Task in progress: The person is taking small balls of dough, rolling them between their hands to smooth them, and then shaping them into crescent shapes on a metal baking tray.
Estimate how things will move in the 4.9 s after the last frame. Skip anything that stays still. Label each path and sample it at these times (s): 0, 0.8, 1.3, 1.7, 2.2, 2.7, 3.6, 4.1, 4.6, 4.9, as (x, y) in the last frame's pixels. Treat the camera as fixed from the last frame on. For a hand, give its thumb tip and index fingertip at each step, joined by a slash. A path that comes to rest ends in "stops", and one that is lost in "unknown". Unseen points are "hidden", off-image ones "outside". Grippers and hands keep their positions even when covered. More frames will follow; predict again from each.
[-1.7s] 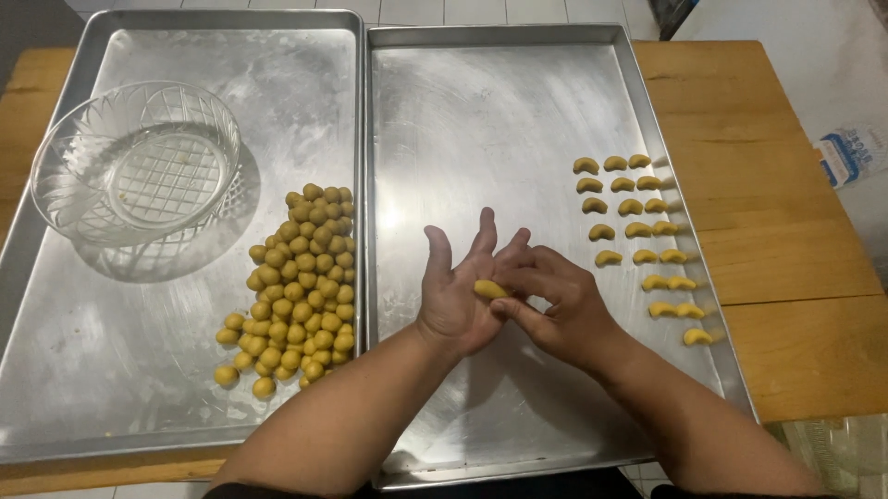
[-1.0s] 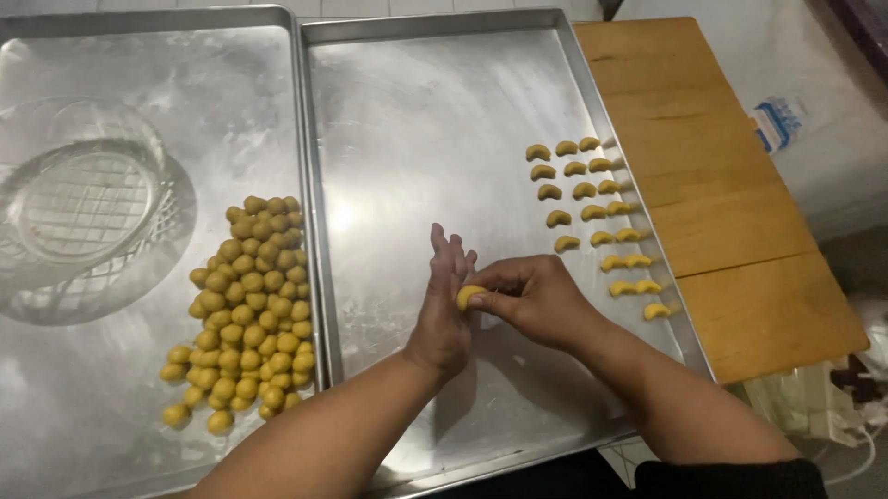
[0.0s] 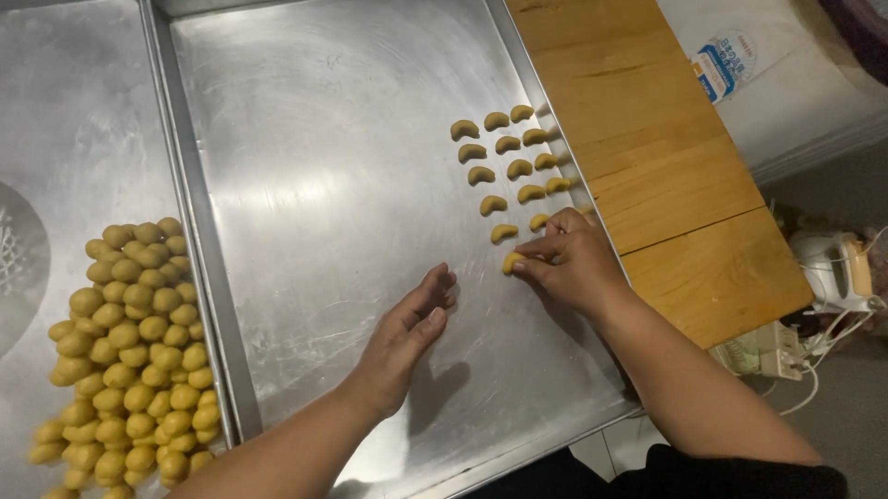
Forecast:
yellow dough piece: (60, 495) (60, 495) (60, 495) (60, 495) outside outside hidden hidden hidden (380, 383)
left hand: (443, 311)/(443, 266) (413, 307)/(407, 257) outside outside outside (106, 398)/(198, 340) (308, 278)/(393, 249) (271, 291)/(402, 233) (276, 405)/(395, 255) (268, 319)/(415, 236)
right hand: (513, 265)/(517, 246) (533, 237)/(539, 219) (355, 350)/(344, 328) (103, 498)/(78, 477) outside outside/(53, 390) outside/(351, 349) (372, 429)/(376, 268) (378, 357)/(419, 212) (372, 407)/(390, 251)

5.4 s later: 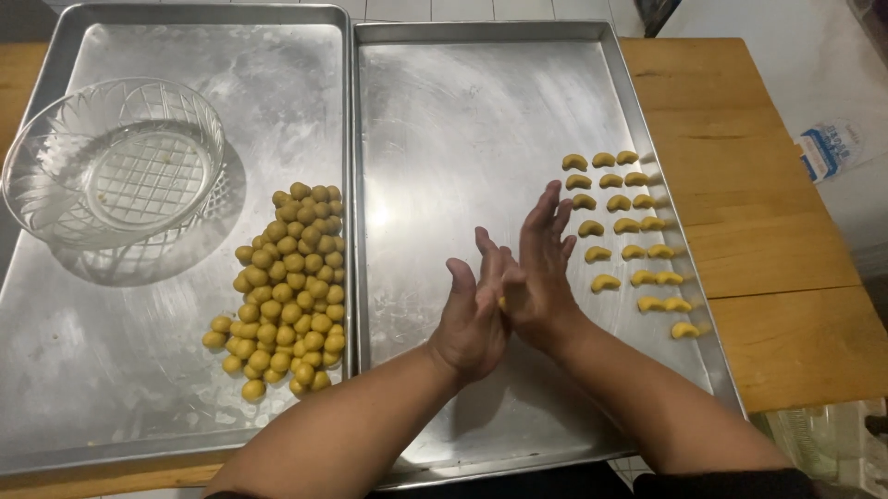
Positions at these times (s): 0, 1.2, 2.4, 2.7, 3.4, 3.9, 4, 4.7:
yellow dough piece: (502, 302) (502, 300) (618, 300) (606, 301) (615, 307) stops
left hand: (443, 262)/(498, 229) (437, 235)/(490, 219) (550, 310)/(546, 277) (549, 305)/(544, 272) (532, 288)/(524, 260) (262, 315)/(271, 265) (220, 328)/(219, 279) (123, 358)/(141, 323)
right hand: (504, 272)/(550, 194) (499, 311)/(493, 287) (619, 304)/(623, 291) (607, 307)/(609, 292) (644, 285)/(647, 266) (486, 320)/(477, 295) (461, 320)/(450, 293) (254, 388)/(243, 378)

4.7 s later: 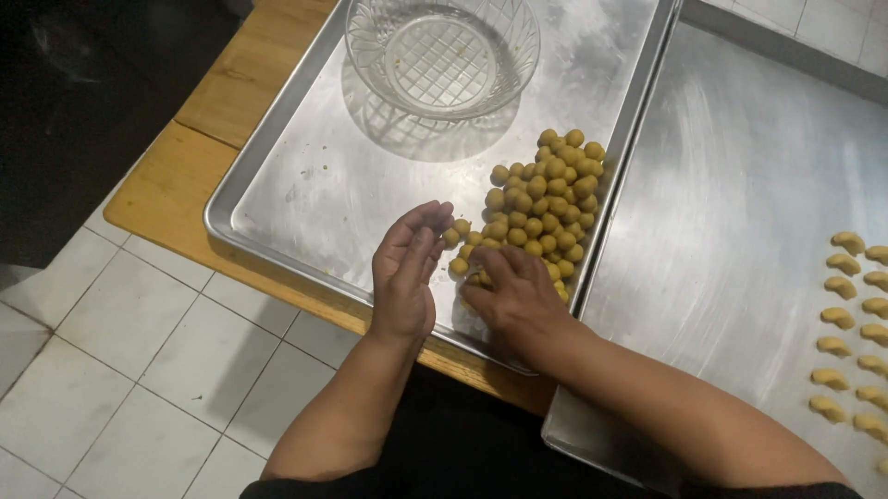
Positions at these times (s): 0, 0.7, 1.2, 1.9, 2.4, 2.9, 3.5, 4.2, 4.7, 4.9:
yellow dough piece: hidden hidden hidden hidden (782, 386) (759, 373) (735, 360) (773, 365) (801, 386) outside
left hand: (425, 231)/(435, 205) (682, 264)/(757, 289) (781, 268)/(886, 343) (768, 284)/(800, 308) (813, 315)/outside (802, 312)/(840, 307) (709, 276)/(778, 289) (825, 321)/(778, 285) (843, 375)/(792, 307) (863, 442)/(832, 370)
right hand: (471, 305)/(468, 292) (663, 439)/(709, 291) (717, 429)/(811, 322) (687, 439)/(780, 327) (785, 414)/(861, 308) (752, 392)/(862, 308) (763, 386)/(811, 337) (783, 369)/(784, 356) (816, 388)/(813, 364) outside

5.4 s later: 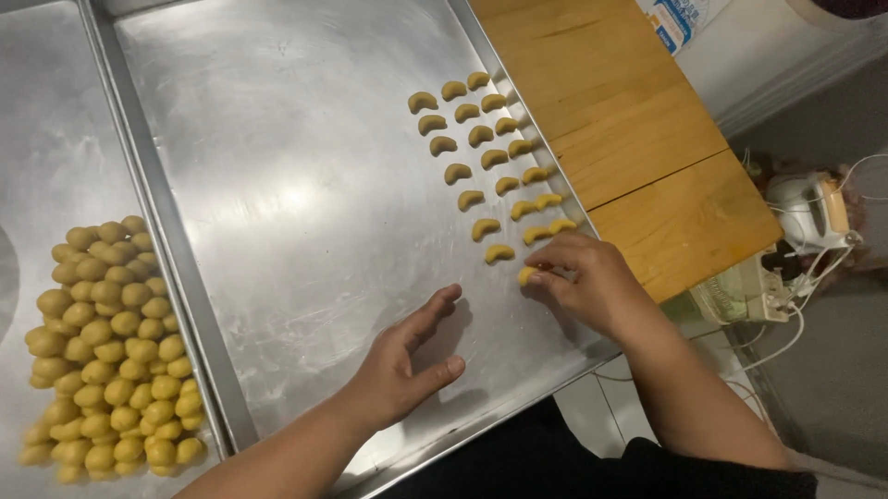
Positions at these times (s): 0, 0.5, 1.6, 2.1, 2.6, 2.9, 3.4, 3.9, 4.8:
yellow dough piece: (161, 453) (161, 453) hidden hidden (128, 460) (188, 459) hidden hidden hidden
left hand: (463, 363)/(455, 290) (463, 355)/(455, 283) (192, 377)/(168, 303) outside outside (102, 390)/(202, 327) (211, 298)/(366, 225) (284, 438)/(296, 234) (263, 266)/(375, 231)
right hand: (530, 276)/(527, 264) (512, 287)/(509, 272) (407, 359)/(388, 333) (202, 448)/(155, 440) (142, 464)/(114, 438) (181, 486)/(156, 448) (325, 347)/(332, 186) (332, 375)/(339, 223) (329, 435)/(319, 284)

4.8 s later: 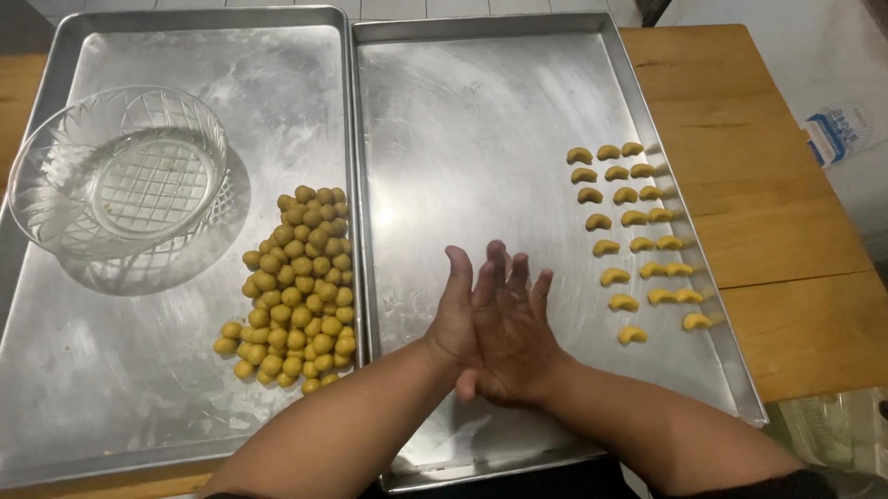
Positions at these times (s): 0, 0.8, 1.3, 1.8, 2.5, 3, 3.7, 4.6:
left hand: (446, 243)/(526, 244) (449, 246)/(531, 246) (430, 230)/(524, 217) (437, 244)/(521, 230) (457, 250)/(526, 238) (445, 255)/(528, 232) (456, 263)/(531, 227) (450, 245)/(529, 226)
right hand: (456, 399)/(487, 270) (458, 407)/(489, 270) (507, 344)/(521, 227) (480, 314)/(525, 218) (470, 417)/(496, 271) (480, 348)/(522, 233) (481, 387)/(510, 256) (487, 330)/(528, 227)

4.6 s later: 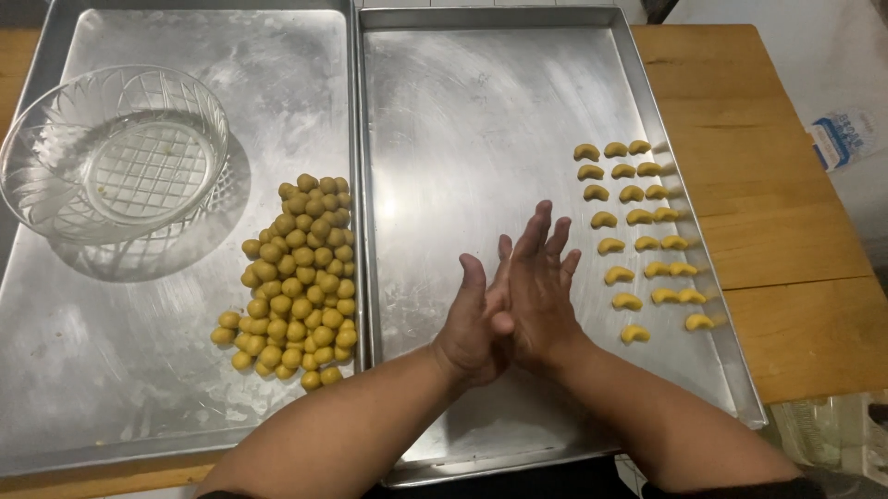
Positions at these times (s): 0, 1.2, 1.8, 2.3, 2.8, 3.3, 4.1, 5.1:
yellow dough piece: hidden (524, 295) (686, 287) (706, 308) (711, 309) (712, 306) hidden (543, 354)
left hand: (455, 241)/(534, 222) (487, 247)/(486, 220) (575, 336)/(574, 283) (594, 371)/(587, 305) (589, 376)/(586, 311) (587, 379)/(583, 317) (575, 365)/(571, 289) (224, 334)/(236, 304)
right hand: (491, 328)/(533, 223) (512, 303)/(507, 290) (647, 307)/(651, 290) (663, 327)/(670, 312) (662, 334)/(668, 310) (661, 329)/(665, 313) (676, 315)/(684, 294) (343, 333)/(311, 324)

